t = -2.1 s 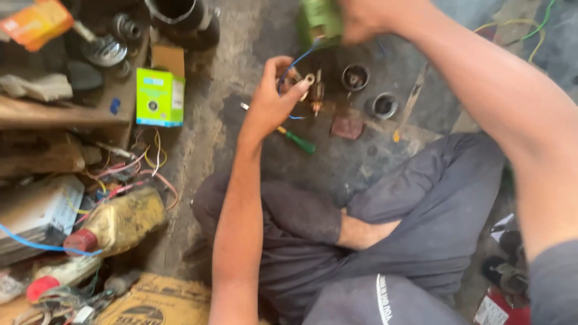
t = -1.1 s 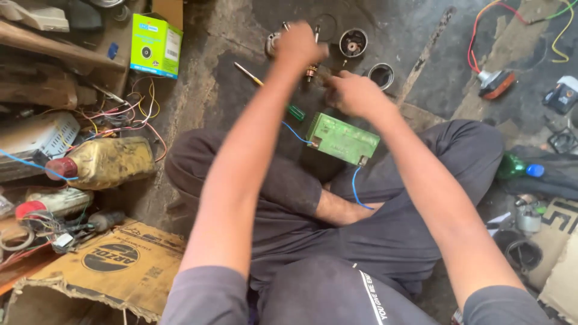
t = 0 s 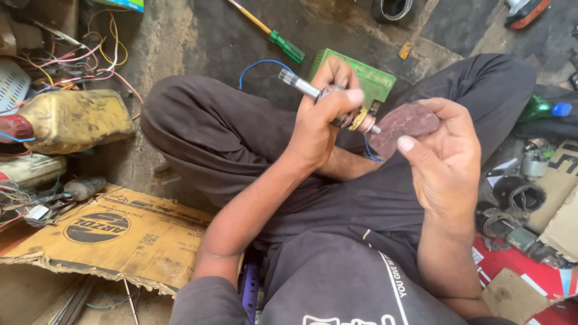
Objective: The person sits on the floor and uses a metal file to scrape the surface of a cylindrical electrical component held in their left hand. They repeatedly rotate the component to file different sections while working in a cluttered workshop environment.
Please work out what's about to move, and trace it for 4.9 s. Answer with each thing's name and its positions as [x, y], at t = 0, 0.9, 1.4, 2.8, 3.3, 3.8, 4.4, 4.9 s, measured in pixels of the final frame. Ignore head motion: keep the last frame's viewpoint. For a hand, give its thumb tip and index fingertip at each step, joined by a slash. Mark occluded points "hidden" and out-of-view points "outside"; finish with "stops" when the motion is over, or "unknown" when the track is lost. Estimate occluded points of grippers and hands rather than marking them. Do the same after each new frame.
cylindrical motor armature: [332, 103] [338, 96] [340, 90] [342, 102] [342, 104] [343, 112] [341, 107] [323, 98]
reddish-brown sandpaper piece: [403, 128] [376, 127] [369, 126] [366, 132] [354, 139] [364, 143] [354, 149] [354, 128]
left hand: [357, 94]/[341, 87] [362, 85]/[344, 85] [361, 76]/[341, 85] [357, 87]/[341, 94] [356, 90]/[342, 93] [359, 103]/[347, 99] [359, 96]/[350, 87] [305, 41]/[315, 86]
right hand: [405, 139]/[421, 115] [362, 128]/[382, 114] [354, 120]/[362, 114] [363, 128]/[371, 125] [365, 127]/[373, 127] [369, 127]/[364, 121] [371, 130]/[378, 125] [346, 128]/[353, 124]

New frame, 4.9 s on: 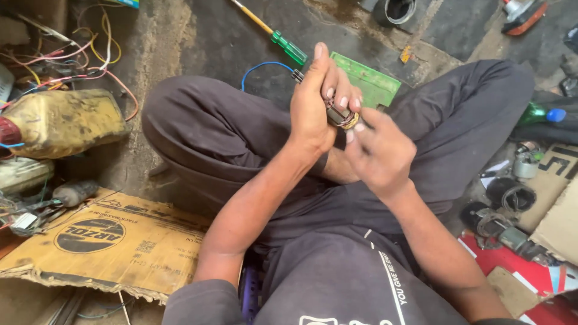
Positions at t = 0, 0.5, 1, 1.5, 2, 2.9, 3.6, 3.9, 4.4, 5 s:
cylindrical motor armature: [331, 104] [354, 84] [360, 91] [355, 99] [348, 105] [347, 107] [348, 109] [351, 116] [349, 108] [351, 115]
reddish-brown sandpaper piece: [363, 135] [362, 126] [387, 127] [381, 133] [378, 139] [374, 141] [365, 147] [379, 145] stops
left hand: [315, 47]/[323, 92] [349, 22]/[348, 71] [353, 30]/[352, 77] [347, 38]/[347, 85] [340, 46]/[340, 91] [335, 48]/[334, 94] [341, 52]/[337, 97] [347, 54]/[340, 101] [334, 43]/[335, 96] [346, 52]/[338, 101]
right hand: [352, 134]/[359, 130] [377, 114]/[386, 113] [386, 124]/[390, 120] [378, 124]/[386, 127] [376, 126]/[387, 129] [374, 129]/[385, 128] [378, 127]/[382, 124] [382, 128]/[380, 127] [367, 134]/[377, 128] [375, 130]/[386, 131]

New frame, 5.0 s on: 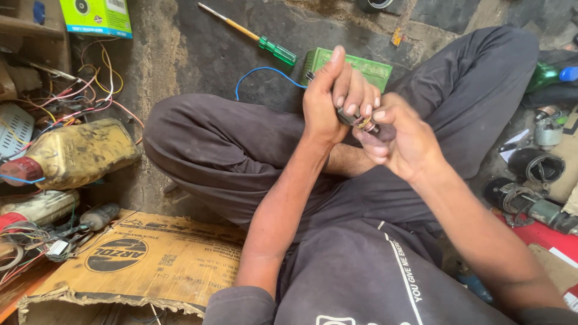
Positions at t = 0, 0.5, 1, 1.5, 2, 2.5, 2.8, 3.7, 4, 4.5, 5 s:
cylindrical motor armature: [346, 109] [348, 110] [346, 112] [342, 114] [340, 108] [323, 76] [322, 77] [330, 89] stops
reddish-brown sandpaper piece: [381, 134] [370, 140] [366, 137] [373, 143] [361, 136] outside outside stops
flat metal file with yellow end: [406, 15] [406, 15] [406, 15] [406, 15] [406, 15] [406, 15] outside outside [377, 48] [363, 57] [359, 62]
left hand: [330, 48]/[331, 97] [336, 49]/[333, 101] [331, 53]/[330, 106] [327, 55]/[328, 108] [323, 50]/[325, 98] [308, 44]/[326, 53] [325, 80]/[322, 64] [341, 97]/[330, 72] [339, 96]/[332, 69] [340, 95]/[331, 67] [341, 100]/[331, 67]
right hand: [375, 120]/[386, 119] [381, 118]/[380, 117] [377, 130]/[384, 129] [377, 129]/[387, 134] [371, 120]/[378, 117] outside outside outside [376, 115]/[385, 80] [368, 127]/[369, 93] [367, 127]/[370, 92]

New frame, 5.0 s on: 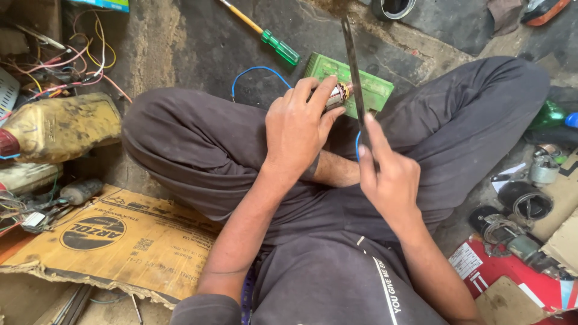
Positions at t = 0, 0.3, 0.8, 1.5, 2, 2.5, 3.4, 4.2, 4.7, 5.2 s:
flat metal file with yellow end: [357, 90] [357, 79] [362, 103] [366, 94] [365, 111] [372, 107] [366, 101] [363, 106] [359, 116] [361, 111]
right hand: [363, 143]/[371, 109] [366, 142]/[373, 106] [367, 149]/[375, 115] [360, 147]/[371, 115] [359, 151]/[369, 119] [363, 149]/[372, 115] [355, 148]/[370, 115] [351, 155]/[366, 121] [350, 159]/[364, 126] [351, 154]/[367, 121]

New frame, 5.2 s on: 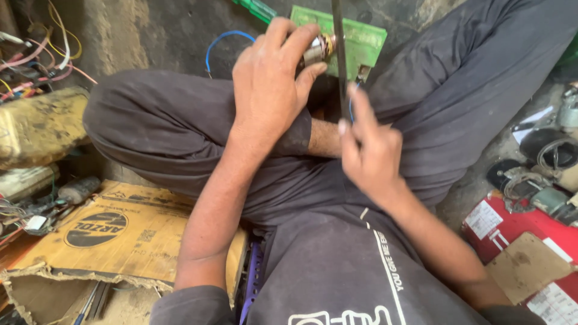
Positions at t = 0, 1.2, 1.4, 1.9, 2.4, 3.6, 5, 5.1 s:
flat metal file with yellow end: [341, 65] [343, 54] [344, 54] [344, 86] [347, 71] [348, 63] [342, 72] [340, 79]
left hand: [322, 69]/[315, 28] [324, 64]/[313, 23] [323, 66]/[314, 24] [323, 65]/[313, 25] [324, 65]/[314, 27] [322, 62]/[312, 23] [325, 54]/[312, 21] [325, 56]/[313, 22]
right hand: [344, 118]/[357, 77] [349, 119]/[360, 78] [348, 123]/[359, 80] [349, 131]/[360, 91] [350, 128]/[361, 88] [351, 124]/[362, 84] [344, 128]/[355, 88] [343, 130]/[354, 89]

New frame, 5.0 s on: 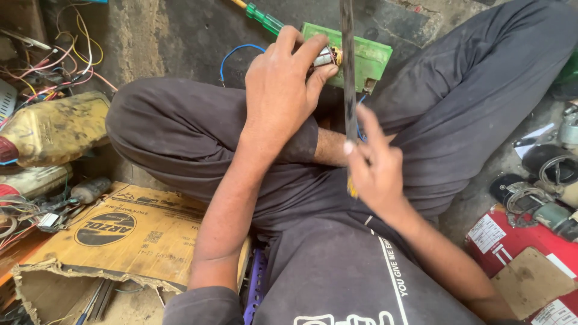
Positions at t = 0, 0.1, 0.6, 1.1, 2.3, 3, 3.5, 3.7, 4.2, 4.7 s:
cylindrical motor armature: [322, 58] [321, 58] [324, 60] [323, 59] [323, 62] [324, 63] [324, 63] [324, 60] [323, 49] [324, 40]
flat metal file with yellow end: [350, 86] [348, 93] [354, 75] [352, 72] [352, 74] [353, 86] [353, 76] [346, 106] [347, 88] [352, 73]
left hand: [334, 69]/[324, 39] [334, 71]/[324, 40] [334, 72]/[323, 42] [333, 73]/[323, 43] [334, 76]/[325, 44] [333, 77]/[326, 46] [333, 76]/[327, 44] [332, 74]/[325, 43] [332, 58]/[326, 33] [335, 54]/[330, 25]
right hand: [351, 139]/[362, 101] [349, 140]/[361, 102] [354, 132]/[366, 95] [353, 132]/[365, 95] [356, 133]/[366, 96] [356, 134]/[367, 97] [354, 135]/[366, 98] [347, 148]/[357, 113] [350, 136]/[359, 99] [353, 128]/[363, 90]

